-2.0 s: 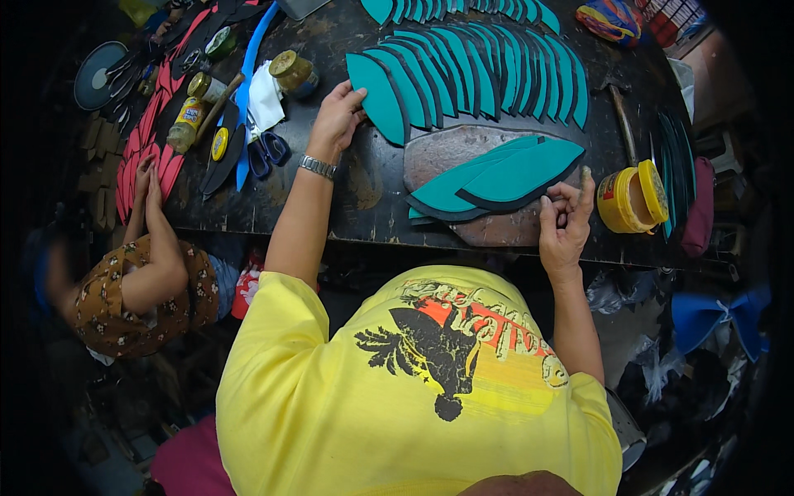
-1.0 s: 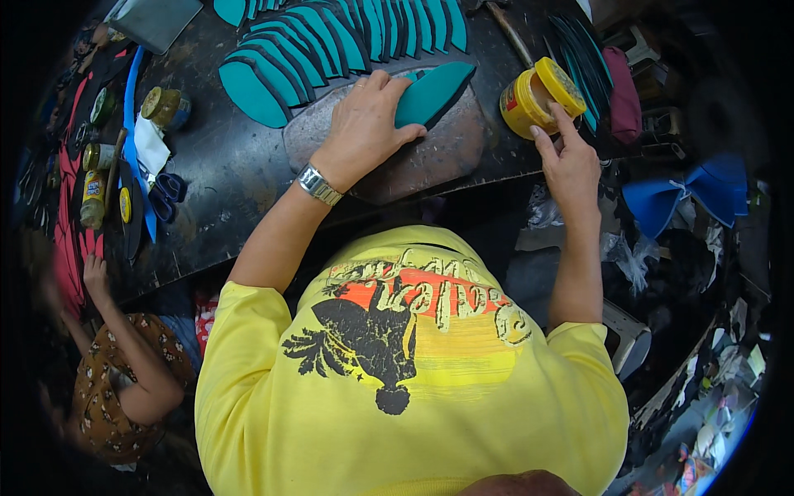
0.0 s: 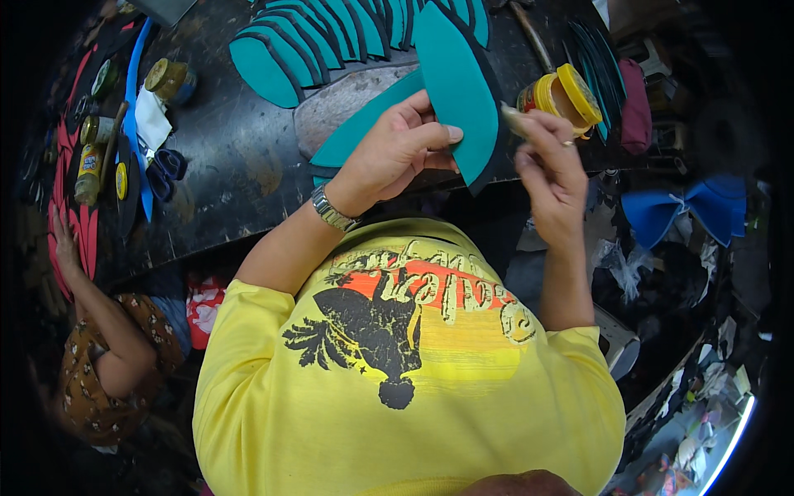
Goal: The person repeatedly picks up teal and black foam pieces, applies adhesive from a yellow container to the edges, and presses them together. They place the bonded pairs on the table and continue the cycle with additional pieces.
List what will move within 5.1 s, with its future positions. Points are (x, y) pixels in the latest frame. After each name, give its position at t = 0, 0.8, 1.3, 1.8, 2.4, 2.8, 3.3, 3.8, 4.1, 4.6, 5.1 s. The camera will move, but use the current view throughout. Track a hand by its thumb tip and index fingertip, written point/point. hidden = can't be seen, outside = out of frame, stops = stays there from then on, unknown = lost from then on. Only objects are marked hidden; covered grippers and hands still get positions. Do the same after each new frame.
teal and black foam piece: (457, 93) (434, 71) (457, 91) (427, 56) outside outside stops
teal and black foam piece: (368, 122) (368, 122) (368, 122) (368, 122) (368, 122) (368, 122) (368, 122) (405, 104) (401, 103) (439, 109) (452, 125)
left hand: (457, 129)/(470, 102) (440, 101)/(446, 81) (453, 121)/(465, 95) (418, 77)/(429, 64) (260, 7)/(261, 3) (229, 1)/outside outside (400, 145)/(390, 87) (400, 124)/(384, 90) (440, 121)/(450, 107) (453, 132)/(463, 116)
right hand: (525, 159)/(520, 116) (478, 196)/(450, 173) (498, 140)/(488, 89) (470, 179)/(451, 149) (486, 122)/(513, 85) (486, 125)/(516, 86) (483, 123)/(503, 85) (541, 132)/(559, 111) (549, 126)/(570, 113) (558, 179)/(551, 145) (486, 167)/(483, 111)

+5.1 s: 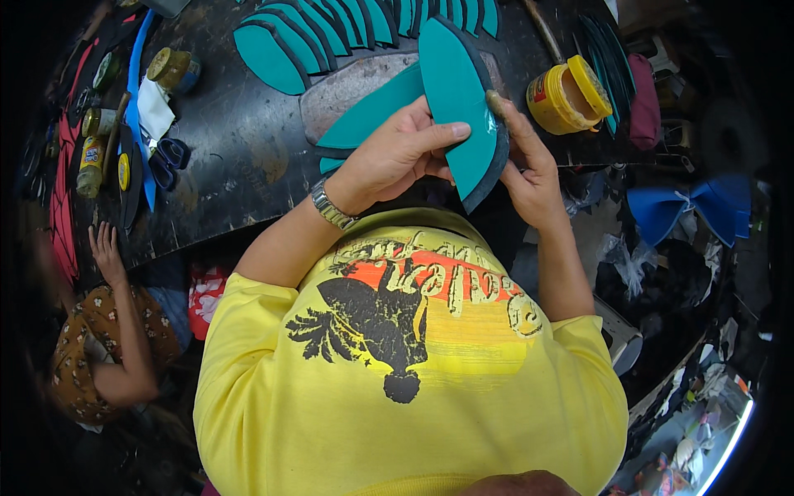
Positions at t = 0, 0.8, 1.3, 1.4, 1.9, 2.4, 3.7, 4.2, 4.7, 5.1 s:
teal and black foam piece: (463, 112) (453, 88) (456, 90) (452, 81) (461, 86) outside outside stops
teal and black foam piece: (372, 112) (372, 112) (372, 112) (372, 112) (372, 112) (372, 112) (411, 95) (411, 87) (457, 94) (468, 104)
left hand: (463, 120)/(473, 105) (455, 104)/(467, 93) (460, 104)/(471, 95) (459, 98)/(466, 91) (452, 103)/(469, 94) outside (399, 135)/(389, 78) (385, 126)/(375, 82) (460, 119)/(464, 97) (467, 129)/(480, 110)
right hand: (496, 157)/(494, 100) (501, 154)/(485, 115) (486, 153)/(480, 107) (480, 164)/(463, 125) (488, 164)/(474, 125) (475, 109)/(509, 60) (499, 123)/(510, 88) (553, 116)/(573, 106) (564, 164)/(562, 128) (506, 152)/(497, 98)

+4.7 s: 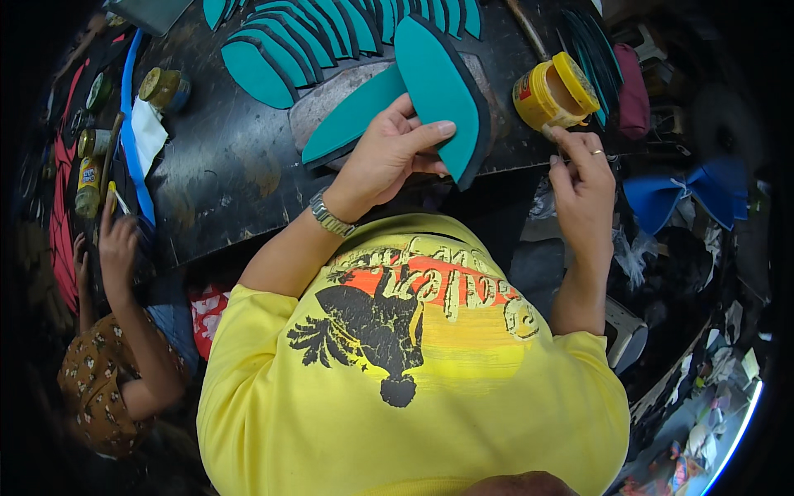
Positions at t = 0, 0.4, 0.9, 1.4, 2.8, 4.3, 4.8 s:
teal and black foam piece: (440, 99) (452, 109) (445, 93) (455, 93) (452, 93) (463, 107) outside
left hand: (448, 123)/(450, 100) (455, 132)/(467, 113) (448, 112)/(461, 104) (454, 110)/(470, 104) (452, 114)/(463, 107) (455, 123)/(475, 117) (299, 31)/(301, 16)
right hand: (555, 161)/(551, 125) (496, 152)/(483, 99) (467, 174)/(452, 143) (506, 143)/(488, 106) (554, 132)/(569, 104) (494, 159)/(481, 121) (478, 121)/(494, 74)

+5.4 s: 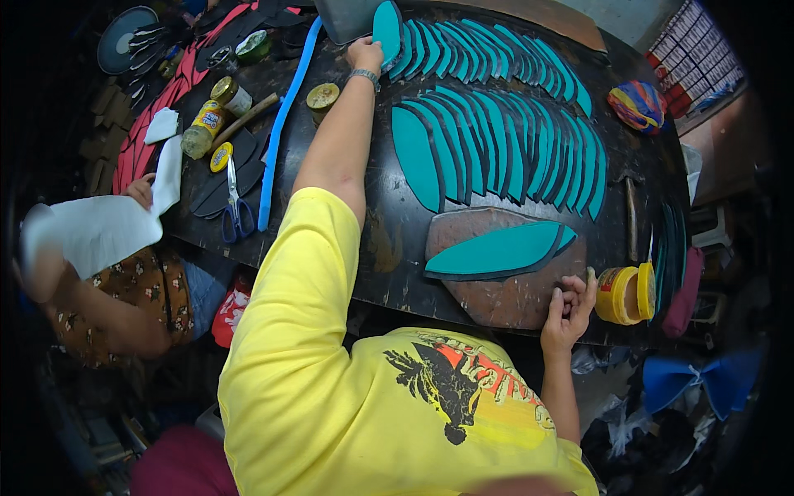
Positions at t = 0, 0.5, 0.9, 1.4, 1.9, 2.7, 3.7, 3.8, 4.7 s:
teal and black foam piece: (387, 35) (391, 48) (421, 92) stops
teal and black foam piece: (496, 252) (496, 252) (496, 252) (524, 254) (539, 251) (542, 332) (533, 330) (533, 330) (529, 296)
left hand: (379, 42)/(374, 38) (383, 54)/(368, 44) (490, 208)/(492, 175) (490, 273)/(507, 227) (526, 266)/(539, 227) (562, 316)/(584, 285) (550, 314)/(577, 279) (551, 313)/(577, 278) (533, 268)/(556, 224)
right hand: (557, 294)/(591, 269) (559, 292)/(591, 269) (561, 292)/(584, 269) (611, 302)/(625, 296) (594, 344)/(612, 327) (572, 320)/(604, 292) (569, 317)/(601, 281) (568, 318)/(597, 284) (547, 297)/(564, 264)

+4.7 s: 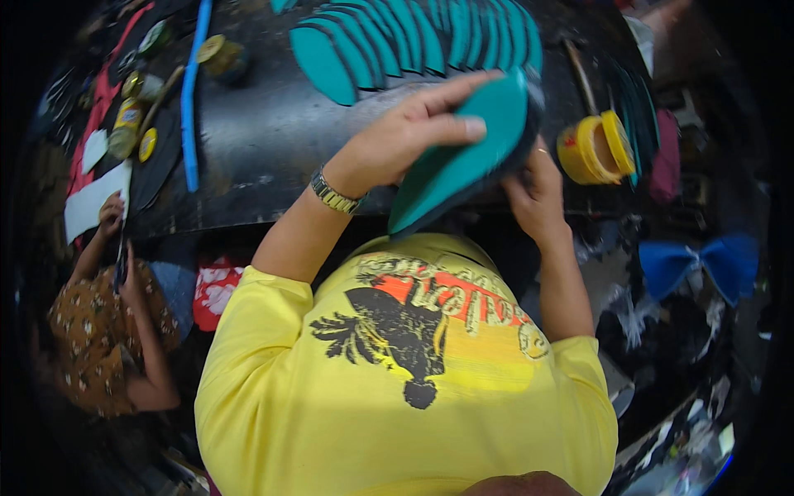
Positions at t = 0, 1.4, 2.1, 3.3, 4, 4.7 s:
teal and black foam piece: (469, 151) (314, 74) stops
teal and black foam piece: hidden (473, 109) (494, 139) (485, 117) (486, 123) (387, 42)
left hand: (467, 122)/(484, 76) (470, 122)/(458, 79) (485, 141)/(494, 130) (489, 135)/(496, 123) (488, 138)/(495, 127) (395, 75)/(397, 58)
right hand: (505, 167)/(511, 122) (582, 168)/(603, 155) (573, 209)/(576, 177) (530, 224)/(514, 200) (495, 222)/(468, 196) (523, 154)/(564, 113)

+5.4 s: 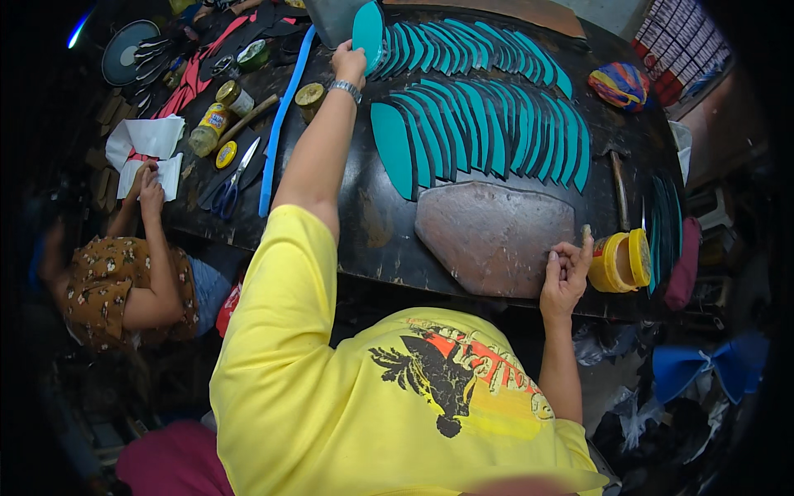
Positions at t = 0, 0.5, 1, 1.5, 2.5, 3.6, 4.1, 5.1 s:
teal and black foam piece: (368, 37) (370, 47) (369, 55) stops
stack of teal and black foam pieces: (664, 226) (664, 226) (664, 226) (664, 226) (664, 201) (667, 133) (480, 245) (514, 239)
left hand: (361, 48)/(355, 41) (357, 59)/(353, 54) (476, 92)/(479, 79) (491, 271)/(507, 251) (495, 268)/(503, 250) (491, 247)/(500, 220) (489, 270)/(508, 204) (491, 266)/(495, 203)
right hand: (553, 256)/(586, 230) (558, 259)/(592, 234) (546, 254)/(580, 224) (661, 242)/(701, 231) (663, 226)/(682, 192) (676, 190)/(701, 139) (519, 248)/(513, 217) (634, 265)/(680, 257)

